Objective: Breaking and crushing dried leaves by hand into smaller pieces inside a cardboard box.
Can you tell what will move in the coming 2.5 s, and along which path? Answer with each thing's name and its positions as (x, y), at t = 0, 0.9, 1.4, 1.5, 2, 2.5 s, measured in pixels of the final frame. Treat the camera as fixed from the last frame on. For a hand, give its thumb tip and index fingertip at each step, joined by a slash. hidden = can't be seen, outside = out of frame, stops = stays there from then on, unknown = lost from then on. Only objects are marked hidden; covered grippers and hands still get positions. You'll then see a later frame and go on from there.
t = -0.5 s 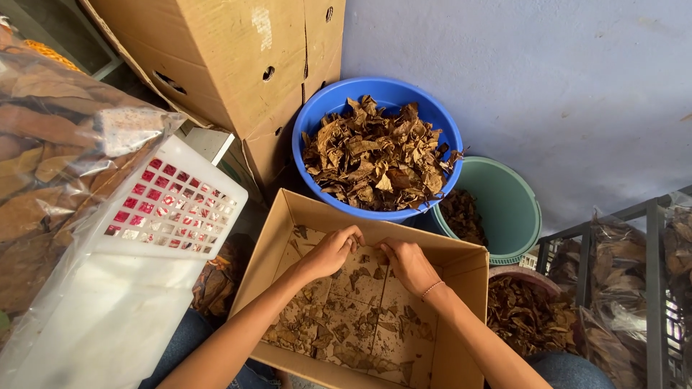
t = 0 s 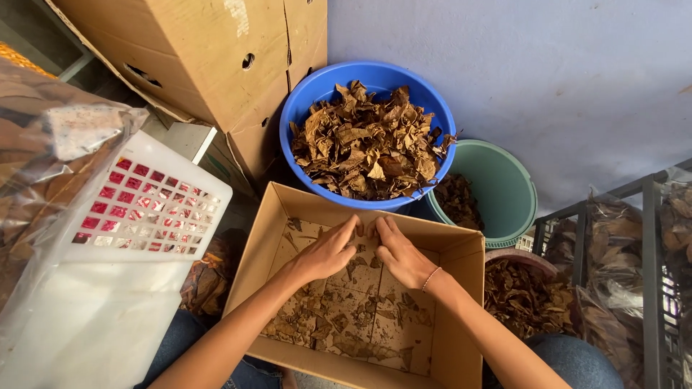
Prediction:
handful of dried leaf pieces: (365, 232) (361, 206) (366, 162) hidden hidden hidden
left hand: (352, 248)/(357, 218) (341, 209)/(350, 203) (344, 188)/(359, 154) (346, 189)/(361, 155) (342, 197)/(350, 191) (329, 310)/(327, 302)
right hand: (384, 249)/(373, 243) (379, 204)/(376, 206) (375, 187)/(379, 164) (374, 191)/(372, 163) (363, 308)/(368, 305) (385, 342)/(384, 337)

